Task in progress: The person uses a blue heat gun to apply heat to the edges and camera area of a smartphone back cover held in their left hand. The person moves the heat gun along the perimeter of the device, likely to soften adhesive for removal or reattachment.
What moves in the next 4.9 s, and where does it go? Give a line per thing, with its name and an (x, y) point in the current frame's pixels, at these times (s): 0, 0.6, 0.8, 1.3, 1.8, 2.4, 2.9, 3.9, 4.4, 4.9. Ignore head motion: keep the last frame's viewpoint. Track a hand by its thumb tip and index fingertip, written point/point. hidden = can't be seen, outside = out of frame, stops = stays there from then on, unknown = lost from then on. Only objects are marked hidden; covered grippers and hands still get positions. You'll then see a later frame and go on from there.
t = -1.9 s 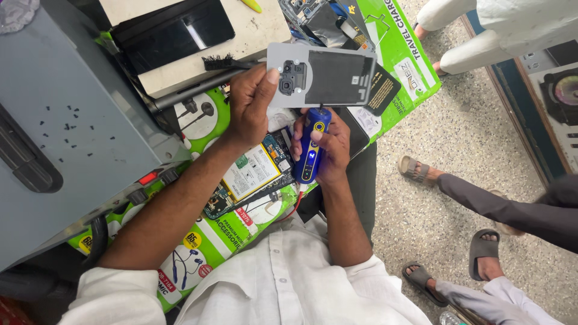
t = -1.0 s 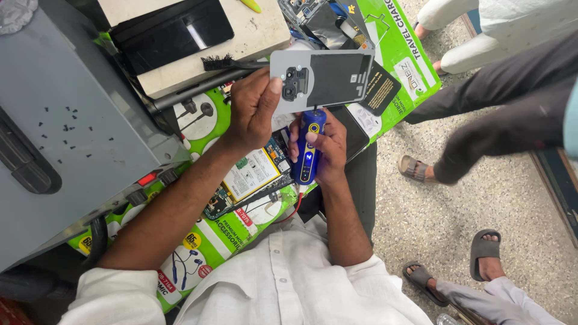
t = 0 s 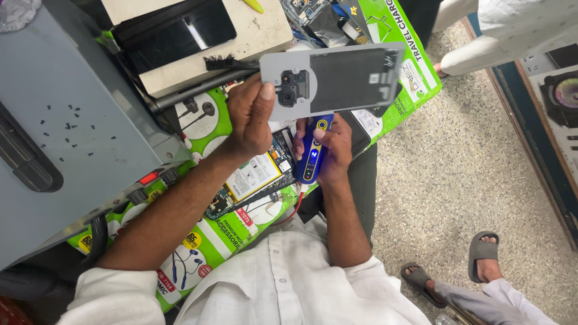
grey smartphone back cover: (330, 80) (316, 81) (316, 81) (316, 83) (306, 74) (319, 80) (314, 71) (312, 84) (315, 81) (312, 86)
left hand: (266, 86)/(286, 91) (270, 85)/(289, 86) (270, 88)/(289, 88) (271, 89)/(289, 88) (253, 74)/(265, 94) (289, 100)/(294, 95) (302, 93)/(302, 112) (300, 104)/(298, 116) (300, 96)/(304, 111) (299, 105)/(298, 118)
right hand: (320, 133)/(308, 115) (313, 141)/(300, 119) (316, 137)/(305, 116) (317, 136)/(309, 118) (326, 135)/(314, 110) (355, 111)/(346, 103) (314, 140)/(329, 83) (307, 142)/(327, 84) (306, 142)/(319, 87) (305, 143)/(321, 86)

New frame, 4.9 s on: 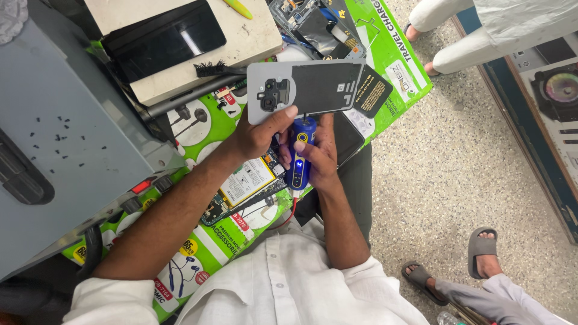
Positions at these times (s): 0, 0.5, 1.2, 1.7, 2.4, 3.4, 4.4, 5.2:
grey smartphone back cover: (304, 89) (304, 91) (304, 89) (302, 91) (301, 91) (293, 84) (302, 90) (303, 92)
left hand: (291, 109)/(291, 121) (285, 106)/(288, 120) (285, 103)/(286, 123) (283, 104)/(284, 126) (281, 104)/(283, 123) (274, 98)/(279, 106) (280, 106)/(288, 120) (279, 106)/(294, 100)
right hand: (299, 147)/(313, 89) (297, 149)/(314, 90) (299, 149)/(318, 89) (301, 147)/(323, 87) (301, 145)/(330, 88) (306, 143)/(326, 90) (298, 148)/(313, 90) (303, 146)/(316, 96)

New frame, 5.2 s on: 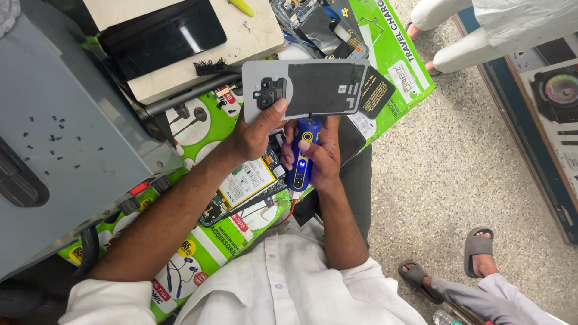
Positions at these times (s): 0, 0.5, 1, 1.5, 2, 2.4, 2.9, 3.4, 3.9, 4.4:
left hand: (279, 103)/(295, 97) (278, 104)/(292, 101) (279, 104)/(290, 111) (280, 103)/(282, 116) (278, 103)/(287, 110) (274, 102)/(287, 100) (277, 101)/(288, 109) (276, 104)/(291, 100) (276, 102)/(289, 97) (275, 100)/(285, 104)
right hand: (304, 145)/(317, 94) (304, 147)/(324, 91) (307, 147)/(322, 92) (307, 145)/(318, 93) (308, 145)/(319, 94) (310, 143)/(321, 93) (307, 143)/(324, 90) (310, 143)/(326, 91) stops

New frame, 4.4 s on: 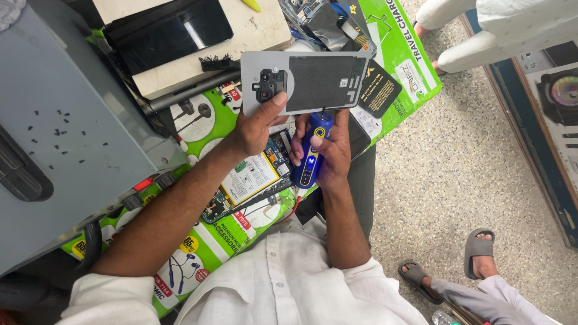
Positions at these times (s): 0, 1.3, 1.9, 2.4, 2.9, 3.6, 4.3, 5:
grey smartphone back cover: (303, 82) (301, 79) (291, 73) (257, 55) (256, 59) (259, 57) (240, 62) (243, 58)
blue handheld tool with red cable: (313, 150) (314, 148) (314, 148) (289, 145) (284, 143) (284, 143) (302, 103) (303, 118)
black smartphone: (354, 135) (354, 135) (354, 135) (354, 135) (305, 116) (307, 120) (298, 110) (290, 103)
left hand: (278, 98)/(288, 102) (273, 97)/(286, 93) (269, 86)/(272, 95) (248, 82)/(253, 106) (247, 85)/(250, 100) (248, 87)/(256, 97) (239, 91)/(248, 100) (248, 94)/(266, 96)
right hand: (316, 139)/(332, 87) (316, 138)/(336, 85) (316, 138)/(334, 86) (275, 122)/(281, 93) (303, 145)/(329, 99) (295, 142)/(321, 112) (315, 80)/(284, 74) (308, 109)/(284, 84)

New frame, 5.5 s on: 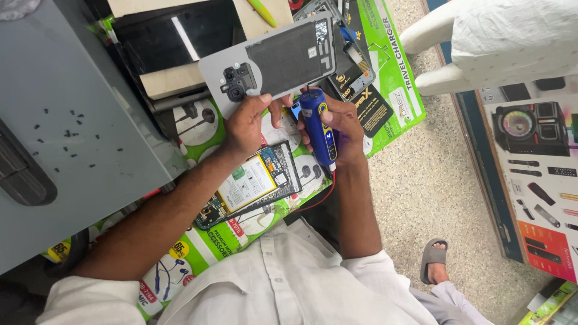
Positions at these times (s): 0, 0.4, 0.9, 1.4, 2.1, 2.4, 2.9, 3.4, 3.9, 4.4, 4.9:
grey smartphone back cover: (268, 63) (268, 64) (269, 61) (280, 67) (278, 57) (284, 62) stops
blue handheld tool with red cable: (318, 127) (318, 127) (322, 128) (329, 126) stops
left hand: (264, 97)/(284, 101) (264, 98)/(287, 103) (268, 100)/(282, 105) (271, 105)/(290, 107) (278, 88)/(297, 98) (283, 93)/(298, 105) (275, 93)/(298, 107) stops
right hand: (327, 115)/(302, 92) (328, 114)/(305, 94) (333, 115)/(307, 90) (339, 108)/(313, 101) (347, 112)/(321, 85) (336, 118)/(310, 93) (334, 116)/(310, 98) (336, 116)/(312, 93) (337, 115)/(313, 95) stops

